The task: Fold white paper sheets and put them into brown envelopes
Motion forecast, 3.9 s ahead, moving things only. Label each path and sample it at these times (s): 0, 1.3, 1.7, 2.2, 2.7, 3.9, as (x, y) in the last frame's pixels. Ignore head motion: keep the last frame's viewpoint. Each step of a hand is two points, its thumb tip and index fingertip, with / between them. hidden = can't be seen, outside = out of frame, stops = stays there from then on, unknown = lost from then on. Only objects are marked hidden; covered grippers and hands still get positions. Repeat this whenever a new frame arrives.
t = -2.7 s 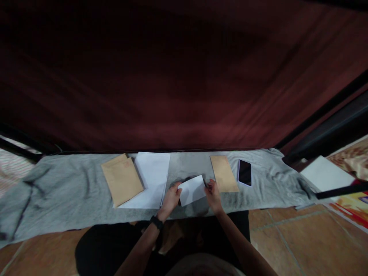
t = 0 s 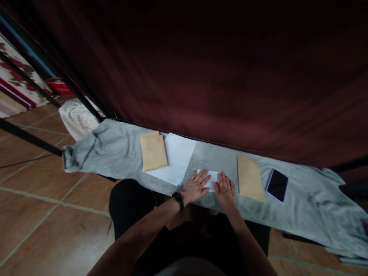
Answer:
folded white paper sheet: (209, 180) (213, 179) (220, 178) (218, 178) (224, 181) (226, 176)
left hand: (209, 190)/(211, 178) (203, 184)/(203, 171) (201, 183)/(203, 171) (202, 191)/(206, 183) (201, 181)/(205, 182) (207, 179)/(206, 170)
right hand: (217, 185)/(219, 175) (217, 187)/(220, 177) (212, 186)/(215, 176) (218, 190)/(221, 180) (223, 189)/(220, 184) (207, 185)/(206, 174)

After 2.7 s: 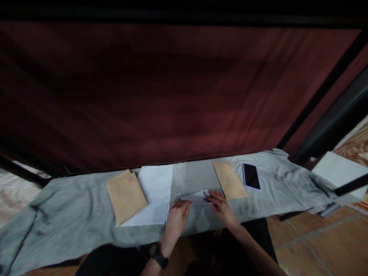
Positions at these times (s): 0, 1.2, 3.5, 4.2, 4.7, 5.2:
brown paper envelope: (127, 198) (127, 198) (160, 187) (164, 196) (168, 202) (176, 208)
left hand: (188, 206)/(192, 204) (194, 200)/(191, 191) (161, 201)/(155, 205) (171, 206)/(166, 206) (179, 214)/(174, 216) (181, 220)/(176, 197)
right hand: (211, 204)/(207, 199) (196, 207)/(191, 195) (204, 206)/(204, 194) (180, 202)/(180, 203) (183, 202)/(181, 200) (194, 206)/(188, 204)

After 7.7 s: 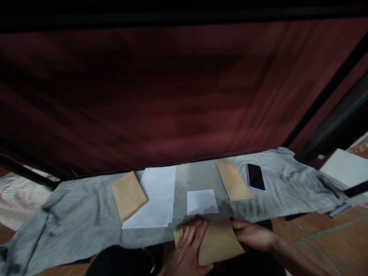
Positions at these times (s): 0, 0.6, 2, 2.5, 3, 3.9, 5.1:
folded white paper sheet: (202, 202) (202, 202) (202, 202) (202, 202) (202, 202) (202, 202) (206, 193)
brown paper envelope: (209, 242) (207, 239) (218, 257) (212, 252) (185, 228) (155, 203) (153, 207)
left hand: (208, 266)/(205, 224) (206, 258)/(201, 226) (209, 263)/(222, 254) outside/(208, 237) (173, 243)/(180, 215) (157, 216)/(153, 194) (193, 188)/(196, 188)
right hand: (228, 241)/(217, 237) (229, 224)/(219, 215) unknown

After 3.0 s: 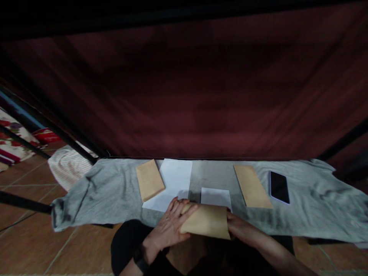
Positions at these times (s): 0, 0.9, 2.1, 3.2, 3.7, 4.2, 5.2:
brown paper envelope: (201, 220) (173, 191) (171, 194) (171, 194) (173, 191) (182, 191) (196, 194)
left hand: (187, 231)/(196, 207) (173, 203)/(172, 182) (210, 185)/(211, 185) (211, 206)/(209, 189) (184, 202)/(181, 178) (189, 198)/(185, 174) (196, 205)/(195, 181)
right hand: (212, 219)/(207, 211) (216, 207)/(213, 196) (228, 185)/(224, 185) (224, 200)/(224, 188) (223, 201)/(224, 189) (222, 197)/(217, 186) (224, 193)/(222, 185)

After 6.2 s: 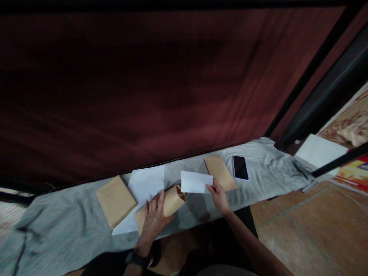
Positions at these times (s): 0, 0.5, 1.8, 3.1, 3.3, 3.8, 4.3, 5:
folded white paper sheet: (197, 182) (192, 191) (195, 188) (205, 183) (204, 185) hidden hidden hidden
brown paper envelope: (161, 208) (160, 208) (179, 199) (184, 186) (184, 184) (184, 185) (184, 184) (186, 178)
left hand: (169, 213)/(163, 192) (169, 212)/(162, 191) (183, 206)/(179, 185) (184, 200)/(171, 188) (189, 202)/(187, 200) (196, 203)/(192, 201) (199, 203)/(195, 201) (197, 199)/(194, 198)
right hand: (208, 185)/(206, 186) (205, 189)/(202, 190) (198, 190)/(195, 193) (200, 187)/(200, 188) (199, 188)/(199, 189) (200, 190)/(199, 189) (199, 189)/(198, 191) (200, 188)/(199, 188)

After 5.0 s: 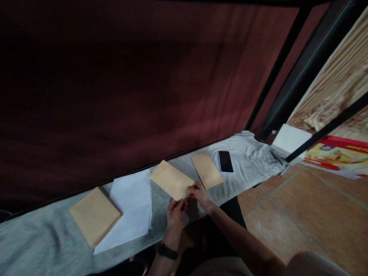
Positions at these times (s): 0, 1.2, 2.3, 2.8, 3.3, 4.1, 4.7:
brown paper envelope: (172, 180) (178, 186) (179, 186) (179, 186) (178, 186) (179, 188) (179, 185)
left hand: (186, 199)/(182, 199) (181, 176)/(180, 168) (184, 210)/(187, 197) (181, 211)/(187, 202) (181, 211)/(185, 202) (181, 176)/(183, 168) (178, 206)/(184, 196)
right hand: (187, 187)/(187, 188) (181, 205)/(178, 193) (189, 205)/(183, 201) (178, 182)/(176, 175) (180, 196)/(178, 186) (187, 214)/(180, 202) (188, 216)/(181, 204)

